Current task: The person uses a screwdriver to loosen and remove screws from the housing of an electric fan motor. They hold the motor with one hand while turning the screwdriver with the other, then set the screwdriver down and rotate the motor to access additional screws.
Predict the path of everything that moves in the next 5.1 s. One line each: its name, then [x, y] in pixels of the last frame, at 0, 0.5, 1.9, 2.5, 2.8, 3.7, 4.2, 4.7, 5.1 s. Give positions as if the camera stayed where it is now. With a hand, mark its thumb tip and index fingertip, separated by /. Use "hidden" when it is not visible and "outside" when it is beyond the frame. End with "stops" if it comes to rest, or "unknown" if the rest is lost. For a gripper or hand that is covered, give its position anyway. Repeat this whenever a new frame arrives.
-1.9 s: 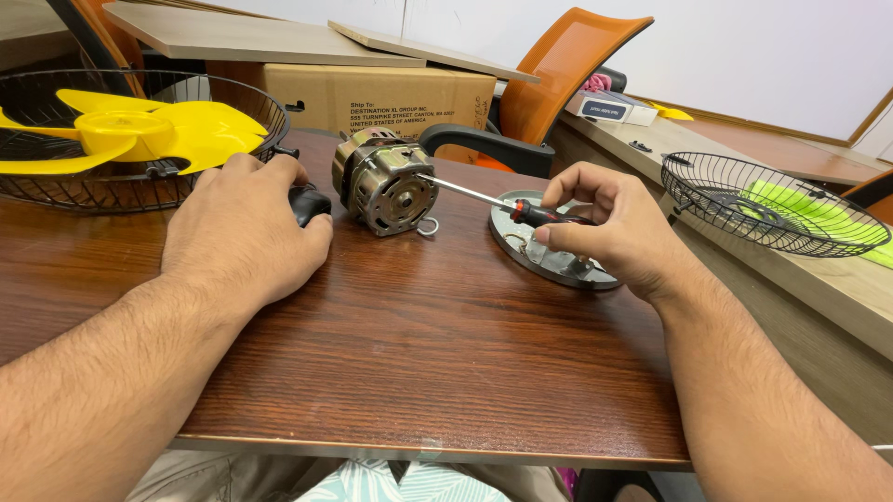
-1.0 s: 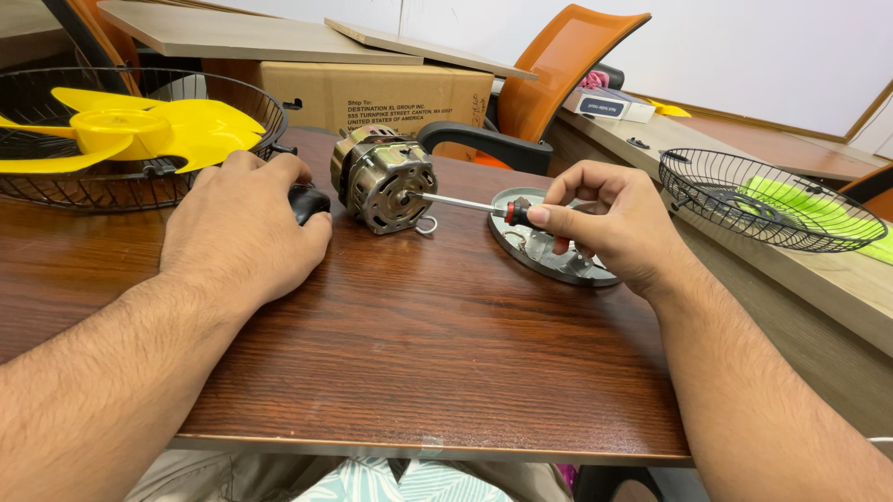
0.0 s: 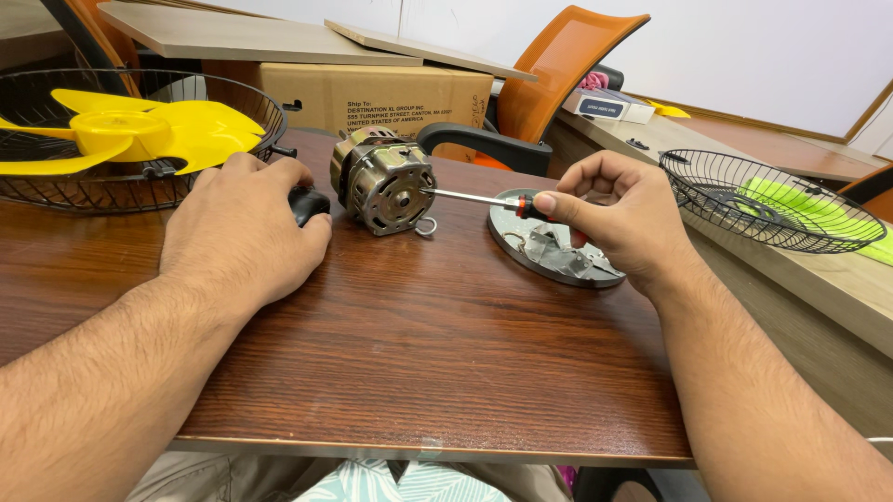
screwdriver with red and black handle: [520, 205] [512, 209] [512, 214] [538, 200] [530, 193] [513, 197] [512, 196] stops
left hand: [318, 224]/[298, 182] [318, 223]/[299, 182] [319, 225]/[278, 175] stops
right hand: [540, 203]/[558, 195] [531, 205]/[551, 201] [530, 210]/[551, 203] [563, 190]/[575, 188] [557, 188]/[566, 188] [529, 217]/[538, 209] [526, 218]/[539, 219] [517, 227]/[536, 210] [521, 214]/[536, 211]

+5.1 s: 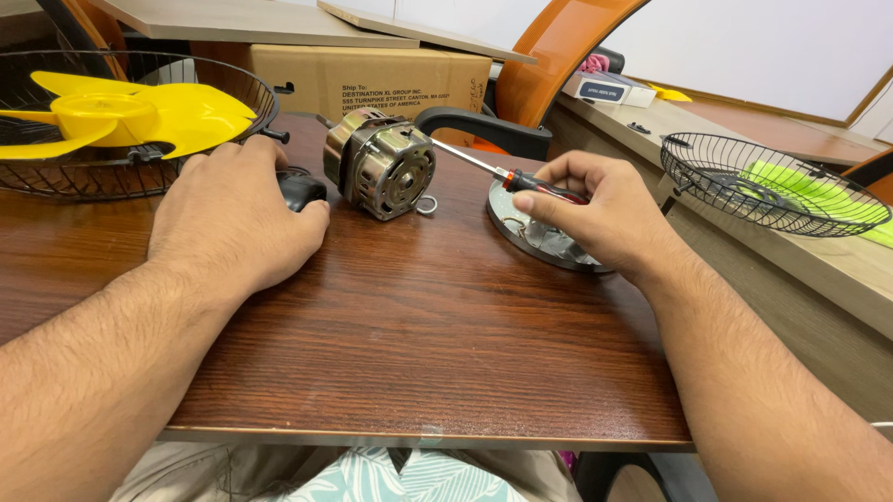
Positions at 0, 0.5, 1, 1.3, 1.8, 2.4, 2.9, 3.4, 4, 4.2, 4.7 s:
screwdriver with red and black handle: [507, 177] [504, 175] [507, 178] [506, 179] [510, 168] [506, 175] [507, 174] [515, 175] [506, 181] [499, 188] [503, 196]
right hand: [520, 201]/[535, 197] [518, 203]/[543, 195] [523, 194]/[542, 201] [525, 183]/[534, 208] [529, 179]/[541, 192] [525, 186]/[540, 197] [533, 171]/[534, 207] [542, 172]/[543, 207] [527, 188]/[535, 209] [513, 212]/[530, 211] [519, 223]/[535, 214]

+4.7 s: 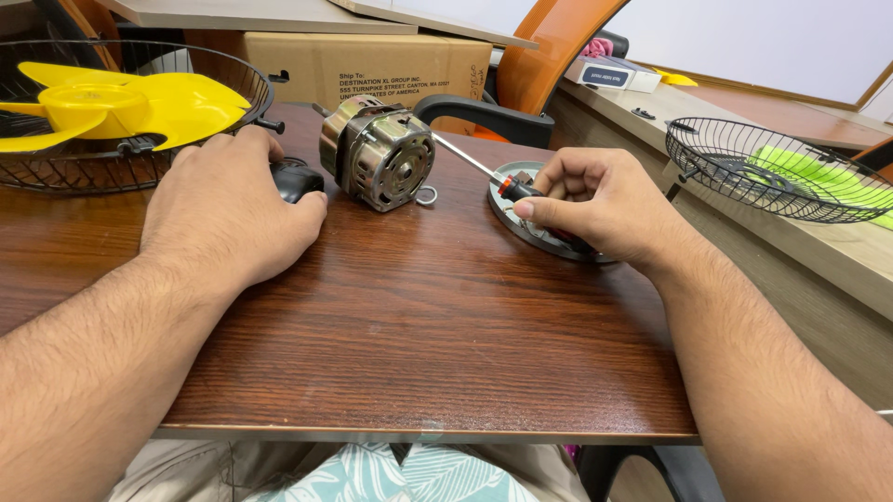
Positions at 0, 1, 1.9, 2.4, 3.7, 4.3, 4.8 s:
screwdriver with red and black handle: [505, 185] [505, 173] [503, 166] stops
left hand: [315, 204]/[268, 155] [314, 203]/[267, 154] [314, 203]/[269, 157] [313, 206]/[271, 161] [313, 206]/[280, 159] [313, 206]/[275, 159] [315, 205]/[290, 163]
right hand: [521, 212]/[537, 203] [529, 172]/[521, 197] [515, 187]/[528, 181] [513, 181]/[521, 180] [517, 180]/[524, 190] [513, 181]/[528, 187] [511, 177]/[516, 179]

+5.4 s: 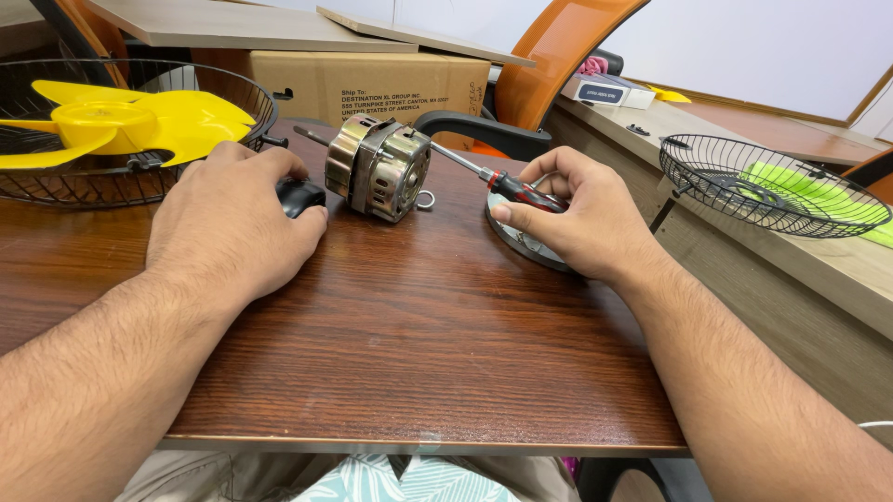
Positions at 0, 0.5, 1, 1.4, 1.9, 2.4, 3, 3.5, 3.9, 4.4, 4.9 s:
right hand: [502, 214]/[526, 189] [512, 192]/[525, 187] [510, 189]/[521, 185] [511, 190]/[521, 183] [504, 211]/[529, 189] [510, 188]/[519, 186] [509, 193]/[513, 182] [510, 211]/[532, 190] stops

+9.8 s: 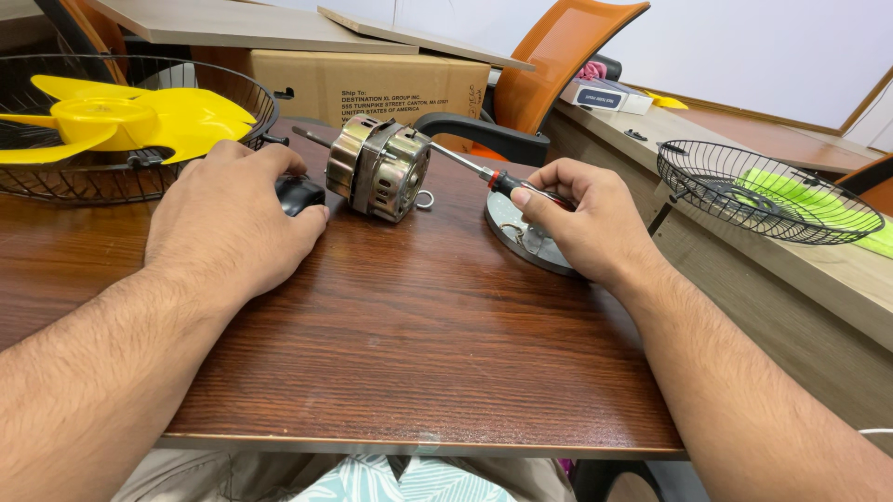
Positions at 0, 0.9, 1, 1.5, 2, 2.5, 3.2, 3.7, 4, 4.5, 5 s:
left hand: [320, 217]/[289, 170] [315, 216]/[288, 169] [316, 218]/[288, 169] [317, 220]/[287, 171] [318, 218]/[276, 178] [317, 219]/[275, 176] [319, 212]/[285, 151] [453, 195]/[416, 110] [424, 199]/[392, 114] [406, 203]/[384, 127] [416, 191]/[374, 115]
right hand: [517, 199]/[524, 197] [509, 196]/[522, 205] [507, 195]/[519, 206] [507, 202]/[524, 205] [508, 203]/[525, 204] [508, 204]/[525, 204] [507, 219]/[530, 202] [505, 213]/[522, 201] [508, 203]/[511, 207] [503, 203]/[520, 175] [506, 189]/[511, 173]

